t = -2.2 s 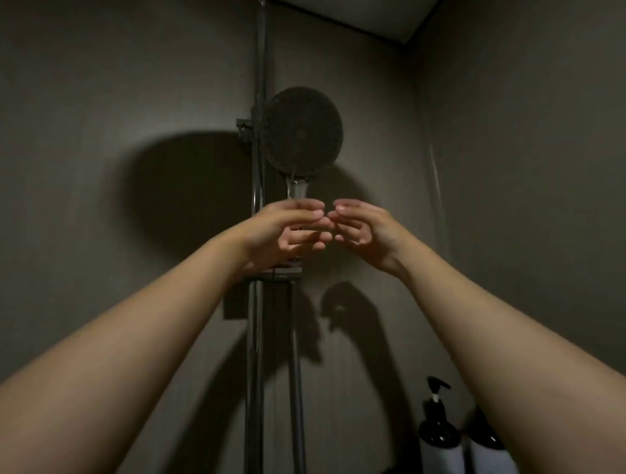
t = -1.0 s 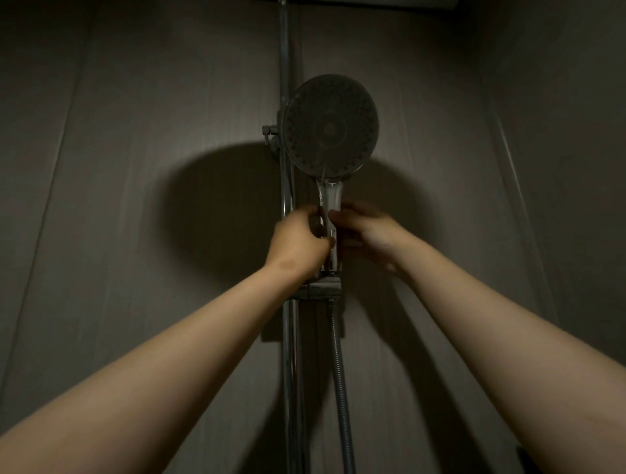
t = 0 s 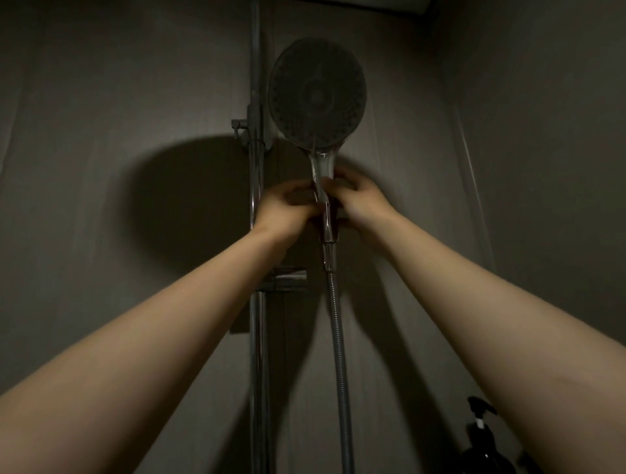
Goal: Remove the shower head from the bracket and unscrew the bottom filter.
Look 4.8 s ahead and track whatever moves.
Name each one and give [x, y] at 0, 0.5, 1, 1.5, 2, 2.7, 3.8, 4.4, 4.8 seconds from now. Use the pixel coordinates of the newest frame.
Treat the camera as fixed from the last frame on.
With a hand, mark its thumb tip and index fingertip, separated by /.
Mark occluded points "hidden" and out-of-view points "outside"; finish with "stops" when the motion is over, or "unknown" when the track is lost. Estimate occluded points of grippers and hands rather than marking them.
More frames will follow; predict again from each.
chrome handheld shower head: [317, 100] [343, 156] [393, 286] outside hidden hidden hidden outside outside
flexible metal shower hose: [340, 366] [358, 429] outside outside hidden hidden hidden hidden hidden
left hand: [323, 206]/[318, 185] [345, 258]/[343, 232] [391, 391]/[392, 361] outside unknown
right hand: [321, 180]/[321, 175] [346, 232]/[346, 222] [392, 358]/[391, 350] outside unknown

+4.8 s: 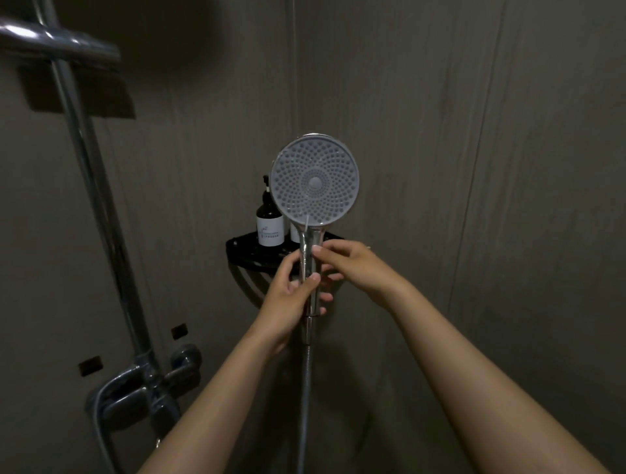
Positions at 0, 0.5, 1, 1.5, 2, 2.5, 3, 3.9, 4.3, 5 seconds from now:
chrome handheld shower head: [314, 186] [356, 195] [399, 206] [404, 217] [411, 245] [444, 335] [468, 379] [464, 384] [449, 365] [419, 355]
flexible metal shower hose: [305, 401] [288, 424] [289, 435] [278, 449] outside outside outside outside outside outside
left hand: [319, 273]/[315, 248] [326, 318]/[315, 291] [323, 319]/[328, 334] [320, 348]/[310, 330] [291, 329]/[302, 359] [290, 397]/[288, 410] [311, 468]/[309, 427] [305, 465]/[305, 453] [295, 434]/[298, 469] [274, 429]/[275, 465]
right hand: [312, 250]/[307, 254] [325, 252]/[323, 255] [356, 252]/[353, 255] [354, 261]/[348, 261] [352, 278]/[348, 280] [371, 350]/[366, 350] [387, 396]/[381, 392] [382, 398]/[377, 388] [373, 386]/[370, 375] [350, 383]/[351, 373]

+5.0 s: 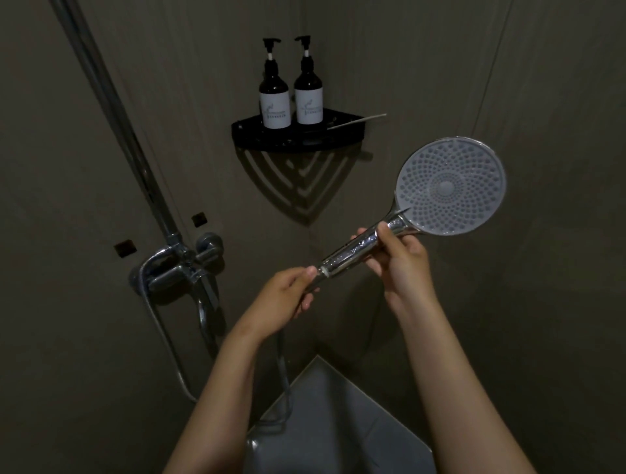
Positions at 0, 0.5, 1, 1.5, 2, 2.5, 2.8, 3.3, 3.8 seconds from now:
chrome handheld shower head: [445, 191] [454, 193] [454, 192] [448, 192] [458, 198] [431, 199] [443, 187] [452, 192] [419, 188]
flexible metal shower hose: [288, 409] [287, 416] [295, 403] [288, 418] [290, 409] [271, 423] [261, 439] [263, 418] [264, 414]
left hand: [313, 267]/[319, 291] [323, 274]/[321, 285] [331, 285]/[329, 284] [319, 280]/[323, 298] [323, 282]/[324, 280] [290, 271]/[302, 296] [285, 283]/[289, 275] [265, 278]/[263, 295] [271, 269]/[279, 259]
right hand: [378, 225]/[376, 223] [387, 227]/[382, 225] [387, 228]/[383, 224] [382, 227]/[377, 225] [387, 229]/[382, 226] [363, 232]/[358, 230] [372, 223]/[369, 219] [380, 222]/[376, 220] [362, 229]/[357, 226]

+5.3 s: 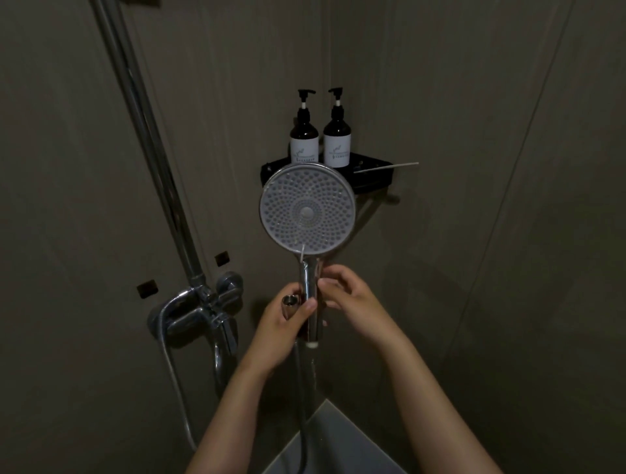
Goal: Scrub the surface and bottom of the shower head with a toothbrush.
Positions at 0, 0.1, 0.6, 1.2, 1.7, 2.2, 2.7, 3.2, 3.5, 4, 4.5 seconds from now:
chrome handheld shower head: [307, 215] [304, 198] [312, 82] [332, 105] [321, 85] [310, 132] [301, 297] [366, 393] [419, 392] [483, 391] [479, 402]
flexible metal shower hose: [303, 440] [302, 417] [332, 289] [339, 255] [334, 249] [330, 293] outside outside outside outside outside
white toothbrush: [387, 167] [387, 167] [387, 167] [386, 168] [388, 144] [376, 184] [376, 351] outside [560, 466] [551, 440] [559, 413]
left hand: [317, 299]/[320, 288] [316, 284]/[319, 274] [340, 174]/[341, 171] [351, 176]/[351, 170] [344, 163]/[344, 162] [342, 212]/[343, 210] [323, 391]/[321, 367] outside outside outside outside
right hand: [319, 282]/[314, 272] [329, 269]/[326, 254] [388, 166]/[387, 147] [388, 172]/[389, 161] [400, 142]/[396, 142] [394, 192]/[389, 189] [396, 364]/[389, 361] outside outside outside [605, 463]/[608, 473]

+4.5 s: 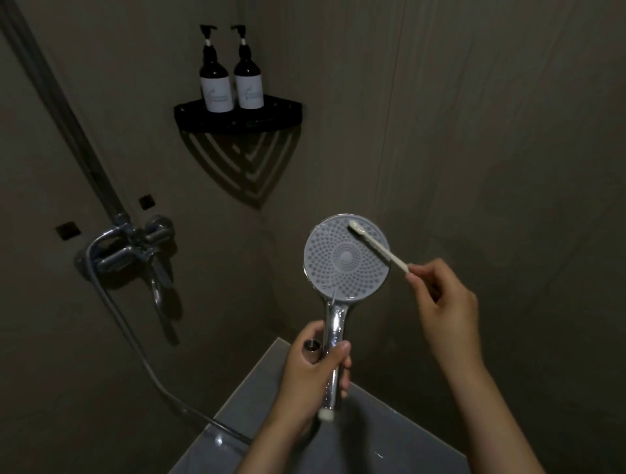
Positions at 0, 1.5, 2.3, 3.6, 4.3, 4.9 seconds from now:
chrome handheld shower head: [345, 261] [340, 256] [330, 262] [330, 262] [327, 256] [322, 250]
flexible metal shower hose: [198, 413] [192, 407] [184, 414] [178, 422] [181, 420] [183, 413]
white toothbrush: [385, 252] [398, 252] [391, 264] [381, 286] [367, 293] [378, 289]
left hand: [347, 344]/[341, 333] [340, 339]/[335, 325] [332, 343]/[326, 332] [331, 346]/[324, 337] [333, 340]/[327, 332] [327, 331]/[321, 328]
right hand: [408, 276]/[407, 278] [418, 279]/[417, 282] [412, 291]/[410, 291] [401, 315]/[401, 317] [386, 319]/[386, 322] [395, 311]/[395, 317]

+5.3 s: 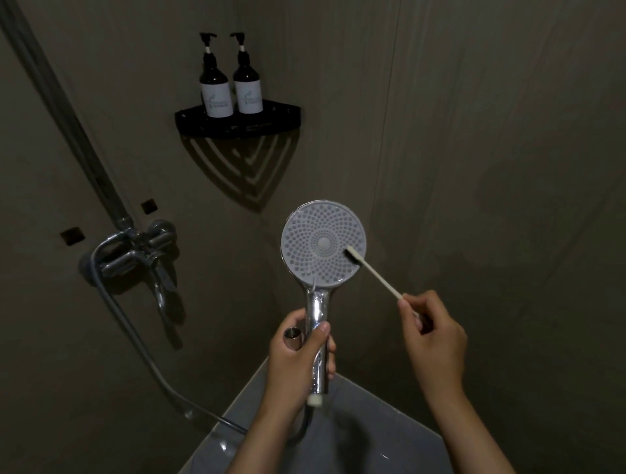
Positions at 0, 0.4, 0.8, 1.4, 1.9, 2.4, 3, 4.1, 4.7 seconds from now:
chrome handheld shower head: [324, 247] [321, 242] [324, 178] [308, 189] [305, 187] [296, 192] [294, 199] [300, 205] [309, 208]
flexible metal shower hose: [196, 406] [196, 404] [187, 400] [190, 397] [184, 411] [187, 399] [179, 412] [177, 417] [185, 404]
white toothbrush: [382, 281] [380, 282] [385, 247] [361, 249] [352, 237] [346, 247] [320, 255] [295, 257] [299, 249]
left hand: [327, 324]/[323, 320] [327, 320]/[322, 313] [330, 265]/[325, 260] [327, 275]/[319, 271] [318, 277]/[311, 270] [311, 285]/[304, 276] [311, 289]/[302, 281] [314, 297]/[310, 278] [317, 301]/[313, 281]
right hand: [400, 305]/[401, 311] [394, 302]/[396, 307] [400, 270]/[401, 278] [379, 273]/[386, 278] [373, 259]/[377, 265] [368, 272]/[370, 281] [339, 277]/[345, 285] [317, 284]/[322, 289] [320, 278]/[322, 283]

